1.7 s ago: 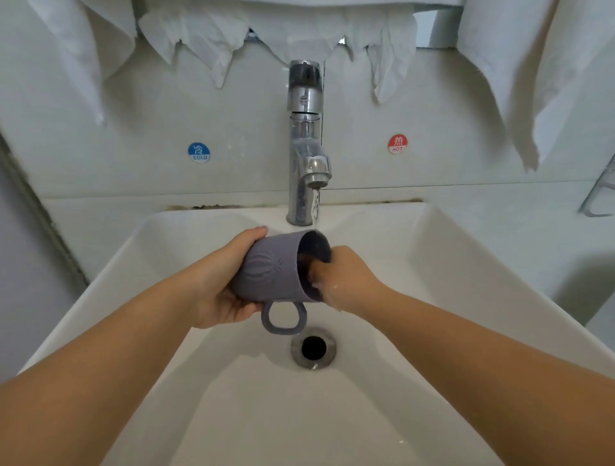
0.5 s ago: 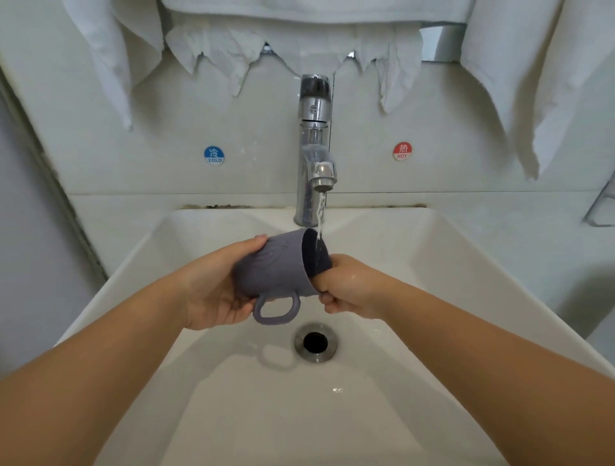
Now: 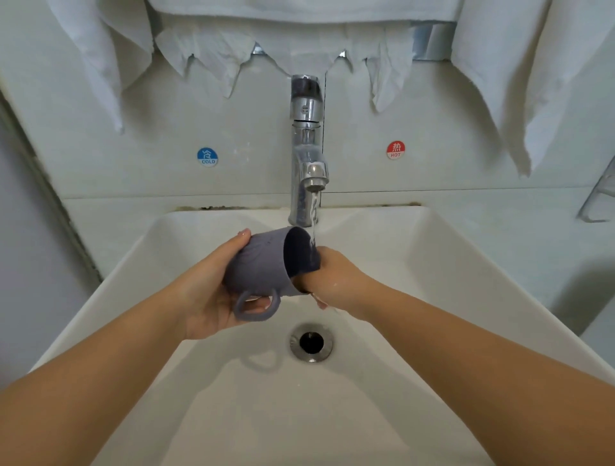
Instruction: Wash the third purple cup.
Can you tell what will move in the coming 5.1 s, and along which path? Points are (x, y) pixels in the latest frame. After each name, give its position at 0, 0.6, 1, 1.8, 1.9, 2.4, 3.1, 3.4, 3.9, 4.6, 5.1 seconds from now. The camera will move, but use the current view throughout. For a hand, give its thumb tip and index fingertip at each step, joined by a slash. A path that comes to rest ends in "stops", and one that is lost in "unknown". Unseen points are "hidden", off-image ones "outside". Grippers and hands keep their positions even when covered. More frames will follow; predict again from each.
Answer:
purple cup: (270, 264) (267, 261) (277, 253) (283, 280) (278, 269) (280, 258) (281, 261) (272, 261) (279, 292) (278, 262) (272, 260)
left hand: (260, 233)/(278, 255) (251, 237)/(268, 262) (258, 236)/(277, 241) (272, 249)/(279, 271) (266, 244)/(273, 264) (258, 231)/(273, 247) (243, 220)/(284, 253) (255, 233)/(270, 262) (270, 252)/(273, 288) (256, 236)/(274, 256) (254, 231)/(269, 254)
right hand: (300, 278)/(301, 282) (298, 252)/(310, 276) (285, 279)/(292, 292) (311, 249)/(317, 251) (300, 262)/(319, 274) (301, 285)/(311, 287) (312, 276)/(309, 287) (295, 275)/(304, 287) (295, 251)/(296, 246) (312, 255)/(316, 244) (312, 296)/(297, 292)

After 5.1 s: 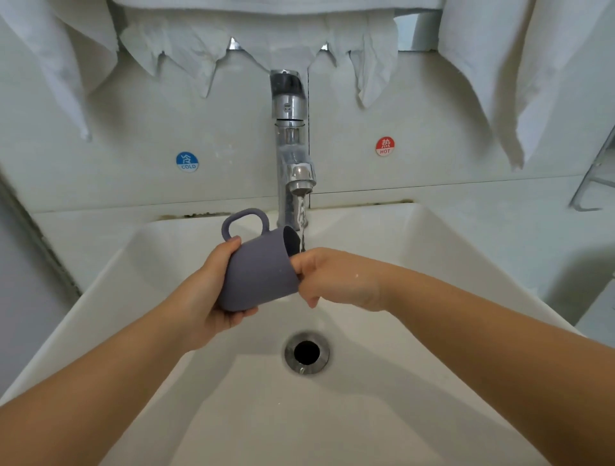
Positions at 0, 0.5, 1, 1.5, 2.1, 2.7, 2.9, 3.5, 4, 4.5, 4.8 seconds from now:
purple cup: (260, 269) (263, 276) (285, 277) (268, 271) (271, 266) (284, 293) (288, 296) (289, 285) (296, 280) (294, 272) (308, 274)
left hand: (240, 239)/(257, 262) (249, 244)/(262, 270) (265, 247)/(276, 253) (244, 241)/(264, 248) (252, 255)/(285, 281) (237, 272)/(240, 270) (239, 267)/(245, 271) (243, 265)/(250, 272) (249, 272)/(255, 280) (318, 308)/(281, 266) (305, 311)/(298, 246)
right hand: (305, 306)/(289, 302) (289, 319)/(283, 314) (310, 281)/(272, 272) (279, 290)/(249, 269) (263, 253)/(271, 237) (265, 285)/(270, 259) (265, 287)/(273, 259) (272, 281)/(274, 254) (277, 272)/(290, 250) (296, 234)/(294, 267) (325, 223)/(314, 262)

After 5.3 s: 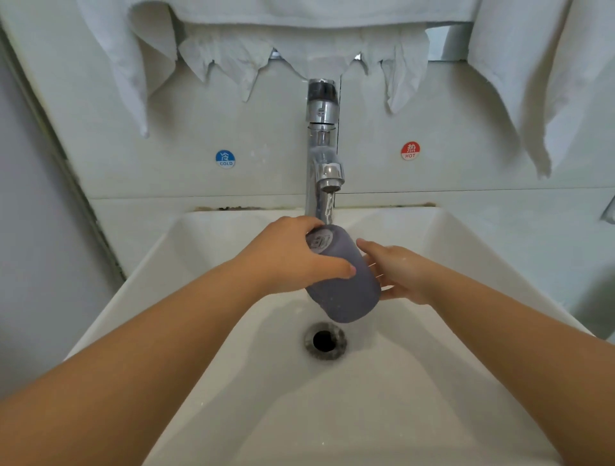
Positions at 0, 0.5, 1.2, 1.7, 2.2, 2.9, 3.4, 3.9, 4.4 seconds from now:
purple cup: (341, 277) (329, 266) (308, 253) (315, 252) (320, 270) (320, 259) (307, 253) (277, 255) (263, 264)
left hand: (354, 265)/(335, 239) (305, 237)/(311, 270) (286, 245)/(309, 275) (303, 261)/(329, 287) (265, 251)/(282, 276) (339, 280)/(323, 241) (279, 260)/(313, 215) (226, 257)/(284, 231) (225, 249)/(288, 235)
right hand: (355, 241)/(350, 272) (361, 234)/(355, 264) (363, 240)/(358, 268) (320, 243)/(309, 228) (313, 259)/(313, 236) (315, 241)/(313, 244) (367, 223)/(372, 230) (337, 138)/(321, 77) (371, 194)/(367, 135)

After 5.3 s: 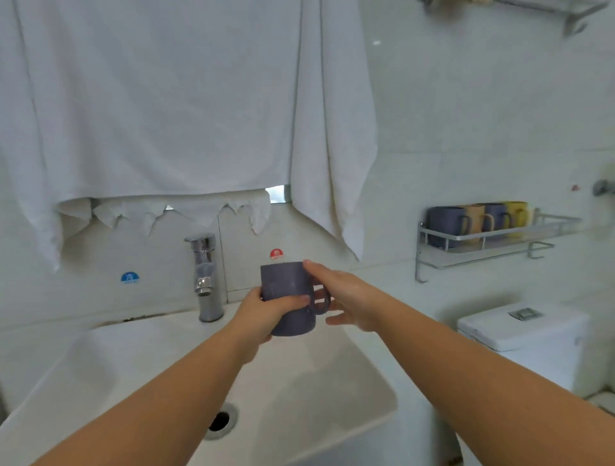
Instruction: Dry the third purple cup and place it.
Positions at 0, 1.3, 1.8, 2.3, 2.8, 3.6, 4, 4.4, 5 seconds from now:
purple cup: (288, 298) (439, 5) (423, 19) (425, 17) outside (425, 19) (442, 20) (425, 15) (417, 15)
tan cloth: (458, 6) (458, 6) outside outside outside (454, 7) (463, 12) outside outside
left hand: (311, 296)/(292, 286) outside/(433, 8) (444, 6)/(419, 23) outside/(424, 24) outside outside/(430, 13) outside/(444, 4) outside outside
right hand: (305, 259)/(302, 284) (463, 3)/outside outside outside outside outside outside outside outside

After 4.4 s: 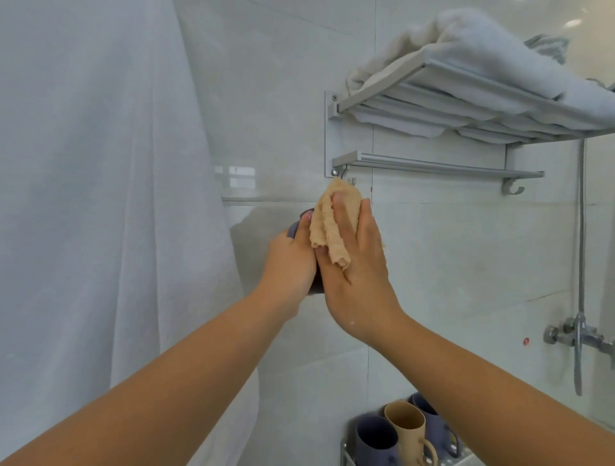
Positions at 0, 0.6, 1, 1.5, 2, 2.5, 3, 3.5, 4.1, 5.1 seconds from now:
purple cup: (311, 255) (305, 241) (318, 234) (338, 247) (307, 248) (300, 239) (324, 252) (320, 253) (292, 237) (307, 261)
tan cloth: (333, 221) (328, 211) (364, 222) (382, 227) (344, 218) (339, 219) (367, 228) (373, 226) (349, 252) (351, 246)
left hand: (305, 206)/(329, 220) (284, 204)/(307, 213) (279, 199)/(302, 212) (332, 202)/(316, 227) (330, 203)/(314, 208) (310, 195)/(316, 204) (313, 209)/(334, 222) (346, 212)/(330, 223) (298, 191)/(301, 203) (320, 224)/(330, 232)
right hand: (316, 236)/(333, 186) (309, 219)/(334, 179) (331, 203)/(313, 212) (325, 231)/(336, 221) (319, 220)/(322, 191) (315, 217)/(305, 209) (349, 221)/(336, 242) (349, 218)/(332, 220) (347, 232)/(328, 255) (344, 219)/(325, 245)

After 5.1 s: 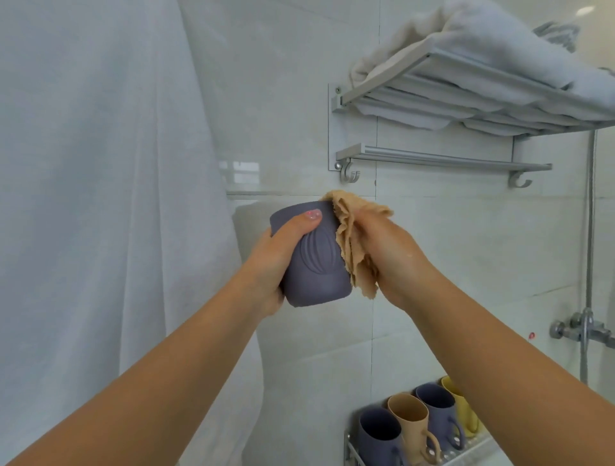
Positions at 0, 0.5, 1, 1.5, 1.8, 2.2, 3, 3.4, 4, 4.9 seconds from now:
purple cup: (310, 254) (313, 255) (311, 252) (298, 251) (307, 233) (332, 228) (323, 269) (327, 276) (333, 289) (321, 297)
tan cloth: (355, 238) (355, 238) (356, 232) (344, 264) (327, 304) (338, 304) (346, 245) (352, 273) (352, 281) (360, 290)
left hand: (324, 216)/(333, 224) (331, 216)/(328, 222) (315, 218)/(333, 226) (309, 215)/(289, 215) (315, 202)/(290, 207) (366, 227)/(315, 194) (349, 293)/(331, 241) (351, 303)/(335, 252) (355, 322)/(340, 266) (339, 341)/(338, 283)
right hand: (347, 212)/(328, 237) (339, 223)/(323, 225) (352, 207)/(340, 226) (336, 246)/(321, 268) (336, 251)/(306, 239) (347, 241)/(318, 231) (339, 247)/(326, 254) (321, 281)/(318, 278) (313, 303)/(306, 293) (325, 311)/(316, 299)

